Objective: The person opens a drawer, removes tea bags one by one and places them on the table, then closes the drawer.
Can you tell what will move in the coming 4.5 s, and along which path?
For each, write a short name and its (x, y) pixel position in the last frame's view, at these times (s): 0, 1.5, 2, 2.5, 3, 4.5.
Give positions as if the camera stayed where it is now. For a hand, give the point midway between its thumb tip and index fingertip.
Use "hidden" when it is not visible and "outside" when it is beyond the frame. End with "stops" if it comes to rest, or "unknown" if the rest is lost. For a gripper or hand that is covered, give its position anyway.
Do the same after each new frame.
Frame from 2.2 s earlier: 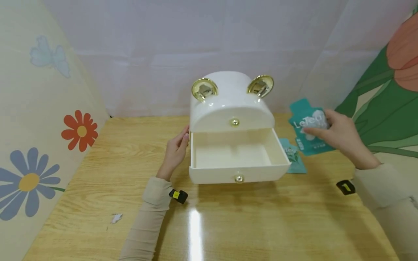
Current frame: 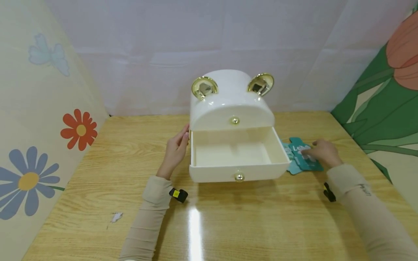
right hand: (318, 149) (312, 138) (303, 139) (268, 168) (249, 181) (245, 168)

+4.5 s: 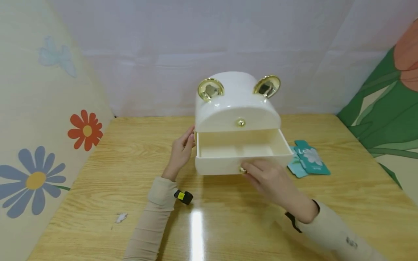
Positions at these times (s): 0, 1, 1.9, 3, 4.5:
white rectangular drawer with gold knob: (243, 155) (237, 143) (236, 140) stops
left hand: (202, 130) (202, 130) (203, 134) (208, 146) (209, 147)
right hand: (251, 170) (245, 148) (245, 145) (242, 162) (243, 171)

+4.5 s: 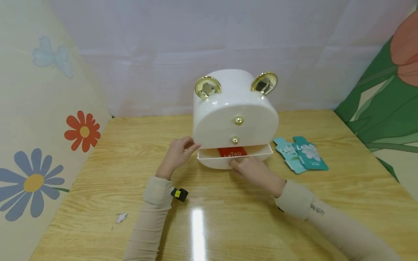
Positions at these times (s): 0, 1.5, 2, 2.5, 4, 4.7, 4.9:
white curved drawer with gold knob: (234, 157) (238, 168) (240, 171) (240, 173) stops
red LeTea pouch: (232, 152) (232, 152) (232, 152) (232, 152) (232, 152) (230, 172) (229, 172)
right hand: (242, 168) (246, 187) (249, 194) (251, 198) (252, 165) (236, 162) (236, 160)

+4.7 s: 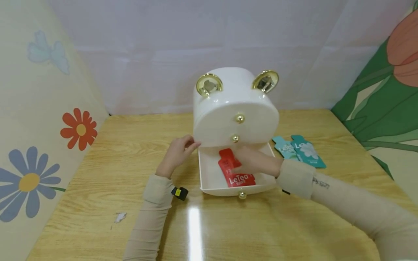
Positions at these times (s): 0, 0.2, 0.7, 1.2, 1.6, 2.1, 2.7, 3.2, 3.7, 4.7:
red LeTea pouch: (235, 170) (235, 170) (235, 170) (235, 170) (235, 170) (235, 169) (233, 169) (227, 171) (230, 173) (242, 163)
right hand: (237, 160) (236, 159) (238, 164) (237, 171) (237, 171) (239, 172) (236, 167) (228, 166) (232, 167) (239, 153)

